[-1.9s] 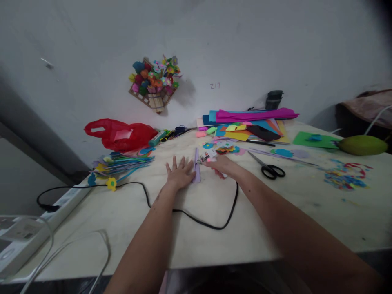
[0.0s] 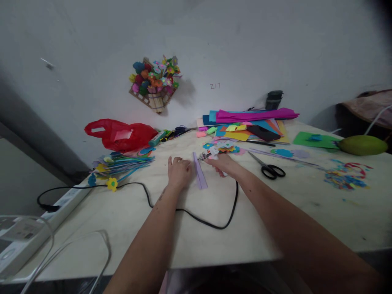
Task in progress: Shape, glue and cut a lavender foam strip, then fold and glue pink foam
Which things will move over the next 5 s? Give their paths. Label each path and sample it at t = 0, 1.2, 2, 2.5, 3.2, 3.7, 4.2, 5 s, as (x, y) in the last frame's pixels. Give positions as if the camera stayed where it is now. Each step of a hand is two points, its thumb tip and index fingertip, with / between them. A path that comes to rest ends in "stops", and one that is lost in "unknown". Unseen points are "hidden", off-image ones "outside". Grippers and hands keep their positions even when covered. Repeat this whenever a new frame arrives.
left hand: (191, 166)/(192, 164) (200, 168)/(200, 165) (200, 171)/(197, 165) (199, 171)/(198, 164) (200, 170)/(199, 164) (200, 170)/(196, 161) (199, 170)/(195, 162) (197, 168)/(195, 161)

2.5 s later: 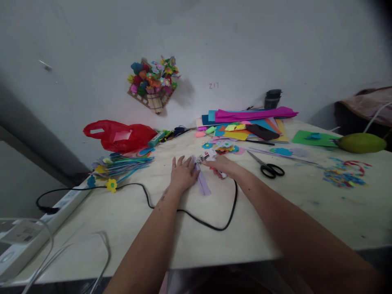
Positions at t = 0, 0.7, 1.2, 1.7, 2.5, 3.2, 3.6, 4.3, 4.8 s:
left hand: (198, 171)/(197, 164) (199, 170)/(198, 164) (200, 170)/(195, 161) (198, 170)/(195, 162) (196, 168)/(195, 161) (202, 172)/(200, 168) (203, 173)/(200, 168) (204, 171)/(198, 173) (203, 172)/(198, 163)
right hand: (202, 162)/(210, 167) (204, 161)/(211, 165) (204, 161)/(211, 165) (202, 162)/(211, 167) (204, 160)/(214, 167) (207, 156)/(215, 163) stops

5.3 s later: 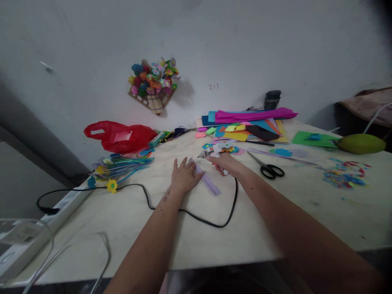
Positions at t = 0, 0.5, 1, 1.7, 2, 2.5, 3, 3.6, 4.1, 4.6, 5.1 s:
lavender foam strip: (205, 176) (204, 175) (204, 175) (203, 173) (202, 174) (198, 174) (197, 176) (192, 169) (177, 165) (183, 167) (191, 171)
white corded hot glue gun: (216, 152) (216, 152) (215, 152) (215, 152) (215, 152) (216, 152) (215, 151) (214, 150) (199, 158) (192, 162) (201, 163)
left hand: (204, 172)/(198, 164) (201, 170)/(198, 163) (200, 169)/(197, 163) (201, 168)/(194, 158) (200, 169)/(193, 157) (198, 172)/(188, 169) (196, 172)/(191, 174) (188, 162)/(185, 165) (177, 156)/(170, 155) (186, 157)/(180, 153) (197, 159)/(191, 154)
right hand: (207, 157)/(214, 163) (206, 157)/(213, 163) (207, 156)/(213, 163) (207, 156)/(213, 162) (208, 156)/(213, 162) (208, 156)/(213, 162) (208, 155)/(212, 161) (207, 155)/(211, 158) (206, 165)/(203, 154) (199, 167)/(194, 159) (208, 153)/(202, 154)

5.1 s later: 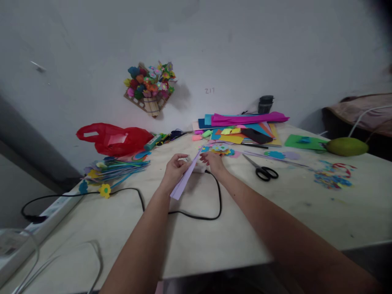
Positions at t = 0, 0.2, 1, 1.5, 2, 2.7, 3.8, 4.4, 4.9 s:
lavender foam strip: (187, 174) (191, 175) (198, 179) (195, 178) (198, 175) (198, 179) (198, 179) (199, 181) (199, 184)
left hand: (194, 162)/(188, 157) (198, 165)/(193, 159) (206, 171)/(197, 178) (201, 168)/(195, 176) (204, 167)/(199, 173) (206, 170)/(200, 175) (204, 166)/(204, 172) (206, 169)/(203, 175) (206, 169)/(204, 175)
right hand: (205, 156)/(199, 157) (212, 146)/(208, 155) (211, 150)/(215, 155) (208, 149)/(207, 160) (197, 161)/(205, 163) (208, 151)/(213, 154) (199, 160)/(204, 165) (199, 157)/(204, 166) (200, 156)/(206, 167)

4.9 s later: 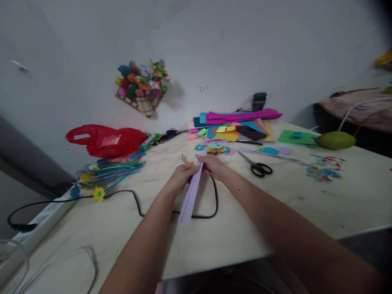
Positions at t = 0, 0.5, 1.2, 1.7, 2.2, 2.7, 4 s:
lavender foam strip: (195, 183) (193, 183) (192, 185) (192, 184) (194, 179) (194, 175) (198, 168)

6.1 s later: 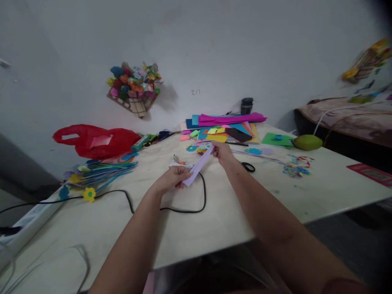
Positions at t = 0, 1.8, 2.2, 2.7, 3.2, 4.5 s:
lavender foam strip: (201, 163) (177, 141) (173, 141) (168, 143) (152, 141) (151, 142)
black-handled scissors: (244, 165) (234, 162) (202, 170) (194, 178) (187, 168) (181, 168)
left hand: (193, 173)/(187, 181) (186, 163)/(182, 167) (183, 160)/(181, 164) (181, 161)/(179, 163) (171, 154)/(169, 158) (169, 155)/(167, 158)
right hand: (212, 143)/(213, 145) (223, 158)/(220, 157) (194, 167)/(186, 157) (185, 175)/(175, 150) (187, 159)/(189, 169) (186, 171)/(181, 165)

